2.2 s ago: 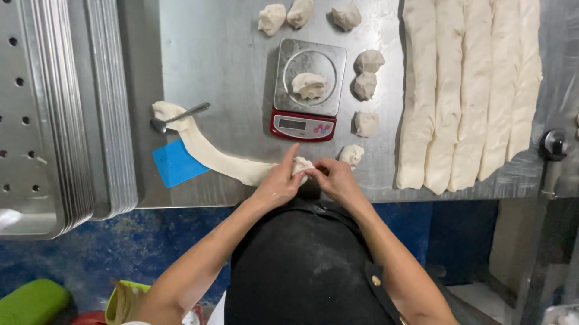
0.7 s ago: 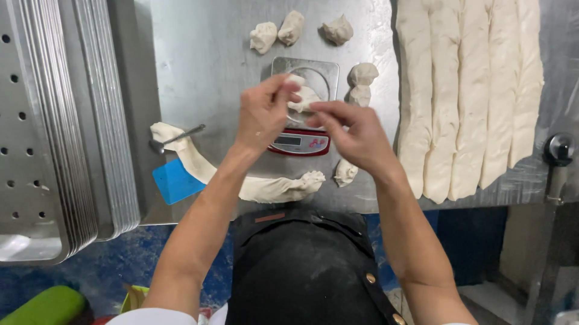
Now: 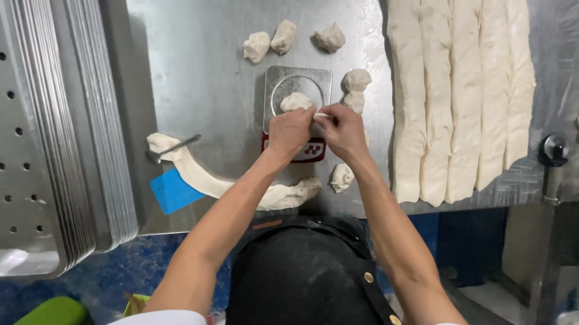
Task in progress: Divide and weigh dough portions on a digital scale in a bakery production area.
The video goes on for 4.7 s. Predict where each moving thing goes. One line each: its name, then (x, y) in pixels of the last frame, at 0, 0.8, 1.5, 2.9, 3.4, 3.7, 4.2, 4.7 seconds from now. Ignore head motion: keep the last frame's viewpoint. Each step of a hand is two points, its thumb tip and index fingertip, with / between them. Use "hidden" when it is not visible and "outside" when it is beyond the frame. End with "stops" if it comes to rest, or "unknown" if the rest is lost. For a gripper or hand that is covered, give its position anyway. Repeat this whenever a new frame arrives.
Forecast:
long dough strip: (222, 188) (222, 188) (222, 188) (230, 192) (230, 198) (228, 191) (224, 189) (217, 185)
metal spoon: (172, 149) (172, 149) (172, 149) (131, 101) (162, 104) stops
dough portion: (296, 103) (296, 103) (281, 109) (225, 54) stops
dough portion: hidden hidden hidden hidden hidden hidden (352, 128) (307, 95)
left hand: (311, 118)/(316, 104) (307, 131)/(307, 151) (265, 138)/(269, 140) (173, 128)/(167, 140) (330, 216)/(328, 206) (318, 195)/(312, 170) (306, 185)/(303, 171) (301, 188)/(296, 169)
right hand: (322, 117)/(323, 112) (315, 141)/(312, 135) (279, 92)/(284, 70) (311, 193)/(311, 178) (314, 198)/(321, 183) (320, 168)/(318, 170) (326, 149)/(338, 127) (305, 179)/(309, 174)

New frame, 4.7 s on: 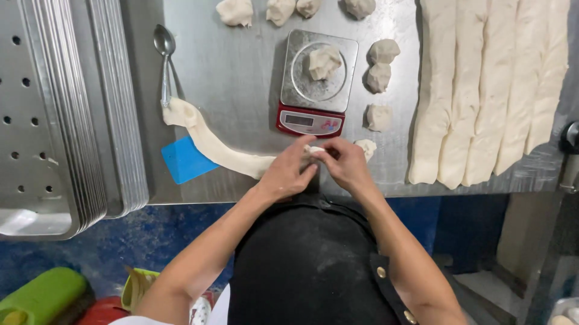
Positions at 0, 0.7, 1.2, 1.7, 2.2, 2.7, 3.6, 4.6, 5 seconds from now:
long dough strip: (226, 156) (224, 155) (229, 149) (229, 149) (229, 149) (231, 169) (243, 168) (231, 158) (220, 159)
dough portion: (325, 62) (318, 61) (316, 66) (328, 71) (328, 71) (293, 68) (257, 70) stops
dough portion: hidden hidden hidden hidden hidden hidden (331, 171) (319, 82) (319, 82)
left hand: (313, 162)/(309, 142) (324, 160)/(327, 142) (315, 76)/(328, 56) (340, 72)/(338, 80) (311, 135)/(306, 134) (295, 172)/(300, 159) (324, 168)/(321, 160) (301, 184)/(301, 171) (295, 176)/(291, 171)
right hand: (316, 154)/(321, 150) (326, 64)/(334, 41) (326, 72)/(326, 68) (347, 89)/(347, 71) (370, 88)/(380, 55) (285, 63)/(302, 37) (331, 166)/(327, 172) (302, 175)/(304, 171) (319, 170)/(316, 166)

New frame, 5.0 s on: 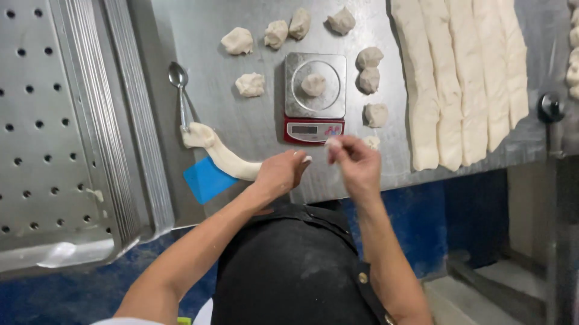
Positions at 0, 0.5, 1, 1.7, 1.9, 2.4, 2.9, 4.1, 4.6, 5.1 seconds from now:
long dough strip: (231, 163) (244, 163) (258, 157) (253, 154) (264, 141) (256, 136) stops
metal spoon: (181, 93) (181, 93) (191, 71) (174, 55) stops
blue plastic dough scraper: (209, 179) (209, 179) (209, 179) (209, 179) (209, 179) (209, 179) (247, 152) (214, 168) stops
dough portion: (313, 85) (313, 85) outside outside stops
dough portion: hidden hidden hidden hidden (336, 144) (349, 193) (322, 56) (322, 56) (332, 57) (341, 51)
left hand: (307, 166)/(302, 163) (322, 155)/(317, 150) (196, 88)/(192, 89) (306, 164)/(309, 154) (327, 165)/(329, 152) (332, 144)/(329, 139) (254, 155)/(222, 147) (322, 97)/(317, 67) (328, 75)/(338, 57) (358, 64)/(355, 63)
right hand: (330, 153)/(327, 150) (320, 98)/(321, 81) outside (329, 144)/(324, 133) (327, 143)/(326, 126) (342, 181)/(337, 181) (315, 110)/(311, 102) (342, 106)/(339, 103) (341, 66)/(341, 62) (366, 83)/(364, 69)

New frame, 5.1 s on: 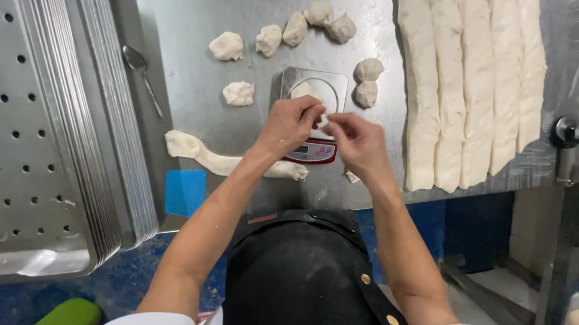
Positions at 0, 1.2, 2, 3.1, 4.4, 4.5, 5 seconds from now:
long dough strip: (228, 164) (228, 179) (227, 160) (215, 163) (220, 162) stops
dough portion: (305, 93) (341, 79) (347, 54) stops
dough portion: hidden hidden (296, 246) (298, 113) stops
left hand: (322, 108)/(322, 104) (269, 174)/(273, 172) (289, 179)/(286, 181) (270, 176)/(270, 163) (317, 122)/(315, 107) (319, 127)/(318, 121) (264, 120)/(270, 128)
right hand: (331, 128)/(330, 112) (344, 80)/(348, 61) (281, 226)/(284, 226) (325, 110)/(325, 107) (343, 126)/(334, 116) (330, 136)/(323, 120) (318, 150)/(314, 148)

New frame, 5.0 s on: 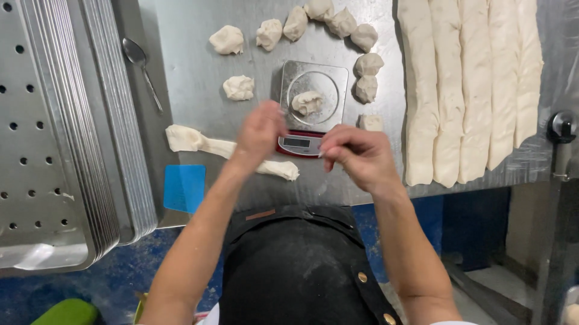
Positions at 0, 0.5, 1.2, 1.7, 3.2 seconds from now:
long dough strip: (226, 149) (235, 154) (270, 154) (253, 165) (278, 168)
dough portion: (307, 103) (314, 86) (322, 51) stops
dough portion: hidden hidden hidden (300, 173) (323, 95)
left hand: (274, 111)/(280, 119) (192, 130)/(176, 129) (281, 154)/(282, 146) (290, 164)/(286, 158) (270, 150)/(267, 131)
right hand: (330, 142)/(326, 139) (306, 76)/(327, 49) (290, 132)/(284, 126) (290, 162)/(290, 166) (356, 106)/(356, 89)

